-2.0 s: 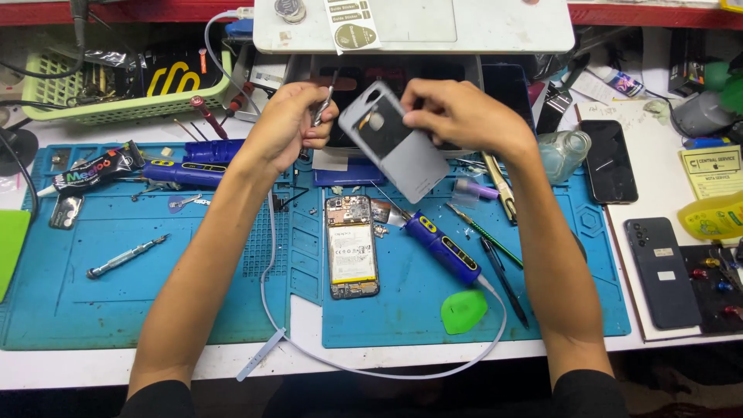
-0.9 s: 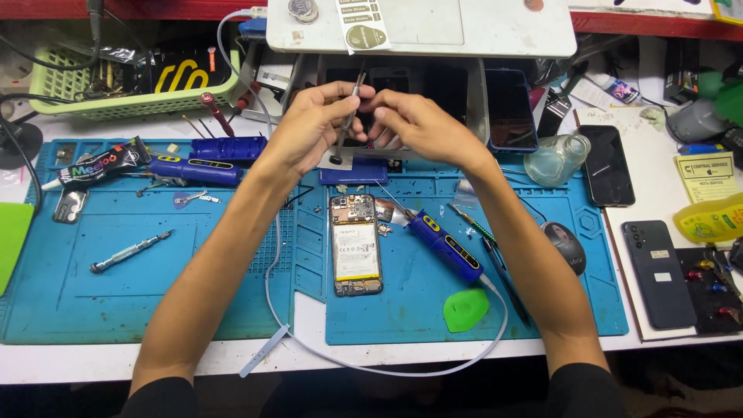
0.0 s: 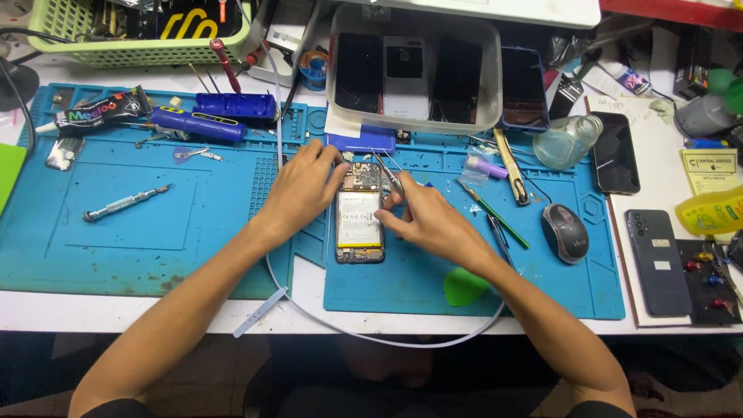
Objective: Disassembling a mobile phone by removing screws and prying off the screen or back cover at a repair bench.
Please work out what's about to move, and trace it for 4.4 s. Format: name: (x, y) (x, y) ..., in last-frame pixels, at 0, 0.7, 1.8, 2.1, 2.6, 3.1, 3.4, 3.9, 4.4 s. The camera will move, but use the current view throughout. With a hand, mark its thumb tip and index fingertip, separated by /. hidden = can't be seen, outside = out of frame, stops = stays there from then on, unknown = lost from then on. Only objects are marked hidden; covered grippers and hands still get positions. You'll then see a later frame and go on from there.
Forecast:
metal tweezers: (389, 175) (384, 192) (395, 191) (401, 182) (405, 176) (402, 178) (404, 177) stops
phone motherboard: (361, 178) (361, 178) (363, 172) (369, 174) (373, 177) (376, 181) (376, 182) (378, 187) (382, 190)
left hand: (344, 167)/(339, 164) (351, 165)/(337, 172) (361, 216)/(375, 176) (360, 215)/(361, 159) (357, 217)/(365, 163) (356, 223)/(372, 166) (355, 222)/(376, 168) (359, 224)/(380, 170) (358, 228)/(381, 173)
right hand: (380, 216)/(392, 204) (356, 233)/(384, 214) (380, 204)/(379, 185) (383, 197)/(379, 180) (390, 191)/(385, 174) (394, 196)/(393, 180) (394, 195)/(391, 180) (400, 198)/(399, 187) (404, 197)/(401, 189)

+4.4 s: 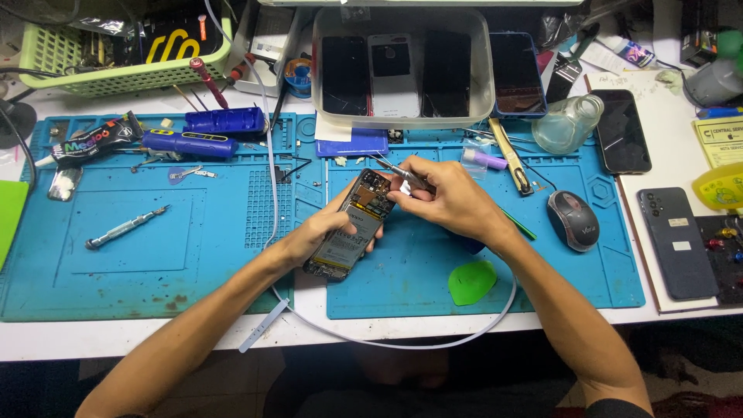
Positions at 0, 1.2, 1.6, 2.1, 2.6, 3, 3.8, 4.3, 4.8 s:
phone back cover, red outside and grey inside: (394, 75) (394, 75) (394, 75) (391, 75) (473, 63) (451, 119) (422, 137) (407, 166) (431, 150)
opened phone with exposed battery: (351, 225) (322, 198) (322, 196) (310, 187) (301, 178) (298, 176) (302, 176) (316, 190) (300, 179)
metal tweezers: (402, 174) (413, 154) (410, 89) (406, 49) hidden hidden hidden (386, 125) hidden
phone motherboard: (376, 192) (390, 181) (381, 177) (364, 147) (352, 135) (351, 129) (350, 127) (353, 121) (349, 119)
left hand: (354, 233)/(375, 175) (319, 203)/(360, 170) (317, 198)/(361, 166) (303, 194)/(347, 154) (295, 184)/(332, 138) (295, 177)/(317, 136) (295, 188)/(319, 146) (314, 205)/(341, 158) (293, 185)/(318, 144)
right hand: (399, 198)/(395, 190) (407, 170)/(396, 160) (411, 104)/(419, 111) (380, 78)/(426, 44) (457, 56)/(445, 55) (426, 107)/(400, 114) (371, 129)/(372, 139) (365, 142)/(366, 140) (377, 134)/(393, 146)

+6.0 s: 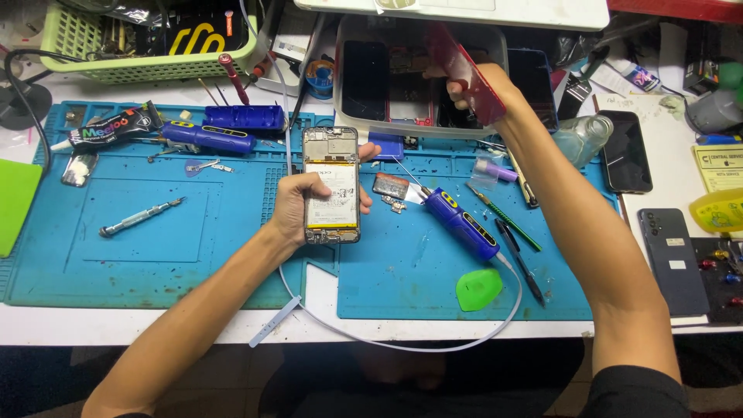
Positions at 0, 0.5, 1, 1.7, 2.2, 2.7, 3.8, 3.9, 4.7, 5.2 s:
phone back cover, red outside and grey inside: (467, 74) (457, 69) (461, 67) (458, 70) (435, 78) (400, 202) (391, 207) (390, 208) (381, 264) (381, 264)
opened phone with exposed battery: (331, 185) (332, 183) (333, 184) (333, 185) (333, 184) (326, 178) (293, 152) (288, 150) (265, 142) (307, 166)
metal tweezers: hidden hidden hidden hidden hidden (421, 162) (412, 196) (407, 206) (446, 186) (393, 202)
left hand: (326, 194)/(368, 149) (326, 192)/(370, 146) (328, 192)/(372, 147) (328, 194)/(373, 148) (324, 163)/(370, 150) (281, 138)/(356, 137) (252, 122)/(320, 111) (246, 121)/(314, 107) (222, 116)/(290, 96) (268, 127)/(327, 134)
right hand: (452, 71)/(432, 71) (441, 66)/(428, 69) (450, 61)/(437, 65) (462, 79)/(448, 75) (451, 55)/(455, 74) (409, 180)/(417, 179) (396, 212)/(420, 192) (387, 223)/(418, 196) (433, 194)/(432, 195) (402, 216)/(394, 198)

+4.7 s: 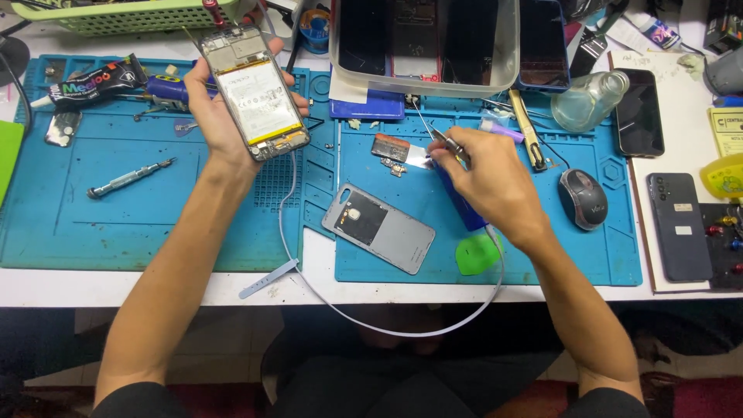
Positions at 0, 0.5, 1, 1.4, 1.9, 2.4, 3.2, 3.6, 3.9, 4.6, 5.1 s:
opened phone with exposed battery: (254, 94) (300, 122) (317, 114) (331, 100) (348, 103) (349, 104) (356, 102) (345, 95) (346, 95) (352, 97) (352, 97)
metal tweezers: (448, 144) (392, 163) (397, 176) (392, 184) (409, 159) (409, 161) (399, 163) (458, 58) (441, 63) (459, 62) (432, 68)
small charging circuit board: (394, 167) (389, 169) (376, 179) (358, 203) (368, 171) (361, 161) (371, 158) hidden hidden hidden hidden
left hand: (205, 63)/(279, 43) (256, 77)/(321, 89) (306, 90)/(307, 90) (336, 115)/(312, 71) (346, 121)/(334, 84) (346, 121)/(336, 86) (371, 164)/(340, 75) (357, 152)/(327, 76) (357, 152)/(325, 75) (361, 156)/(336, 81) (360, 156)/(335, 80)
right hand: (433, 153)/(432, 154) (401, 179)/(393, 159) (379, 190)/(362, 163) (369, 200)/(366, 188) (379, 173)/(380, 164) (382, 163)/(381, 152) (383, 166)/(381, 154) (464, 71)/(451, 75) (448, 71)/(439, 70) (480, 55)/(461, 55) (451, 62)/(443, 54)

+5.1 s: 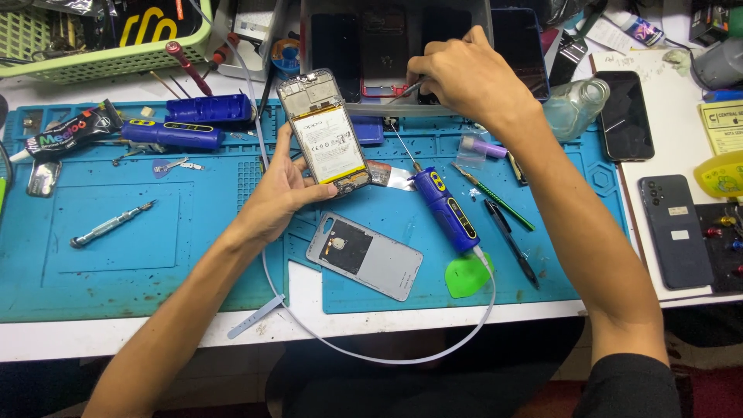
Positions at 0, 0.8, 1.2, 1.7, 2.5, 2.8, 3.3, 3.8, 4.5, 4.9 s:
opened phone with exposed battery: (324, 132) (325, 149) (317, 143) (314, 142) (316, 156) (314, 156) (311, 155) stops
metal tweezers: (407, 91) (425, 118) (421, 96) (394, 89) (387, 132) (371, 151) (349, 152) (406, 93) stops
left hand: (336, 191)/(306, 115) (331, 187)/(311, 123) (323, 178)/(303, 117) (320, 173)/(299, 121) (330, 168)/(324, 132) (333, 171)/(331, 170) (337, 170)/(338, 147) (320, 163)/(320, 126) (322, 162)/(325, 137) (324, 163)/(328, 141)
right hand: (426, 84)/(417, 76) (426, 125)/(416, 115) (436, 91)/(420, 94) (415, 83)/(402, 82) (401, 133)/(382, 129) (385, 153)/(365, 147) (364, 151)/(347, 143) (423, 89)/(414, 90) (437, 85)/(423, 85) (431, 90)/(420, 89)

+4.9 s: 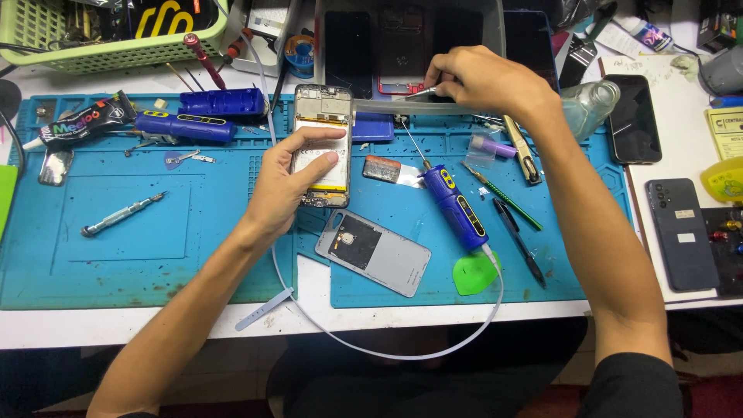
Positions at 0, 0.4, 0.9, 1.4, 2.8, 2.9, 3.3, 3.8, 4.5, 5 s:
opened phone with exposed battery: (322, 145) (322, 145) (324, 145) (323, 146) (324, 145) (324, 146) (324, 147) (325, 148) (318, 133) (303, 123)
metal tweezers: (423, 92) (404, 99) (451, 99) (452, 99) (423, 97) (425, 106) (397, 140) (441, 83) (422, 107) (426, 138)
left hand: (336, 156)/(341, 134) (335, 156)/(341, 136) (337, 156)/(342, 138) (337, 158)/(342, 139) (336, 156)/(343, 141) (337, 155)/(342, 141) (338, 156)/(343, 141) (338, 157)/(343, 142) (329, 142)/(322, 100) (314, 134)/(307, 94)
right hand: (442, 88)/(431, 87) (416, 96)/(405, 98) (465, 97)/(456, 101) (467, 99)/(453, 100) (440, 87)/(439, 100) (439, 97)/(444, 112) (425, 126)/(418, 135) (456, 85)/(459, 82) (445, 114)/(436, 98) (441, 123)/(435, 117)

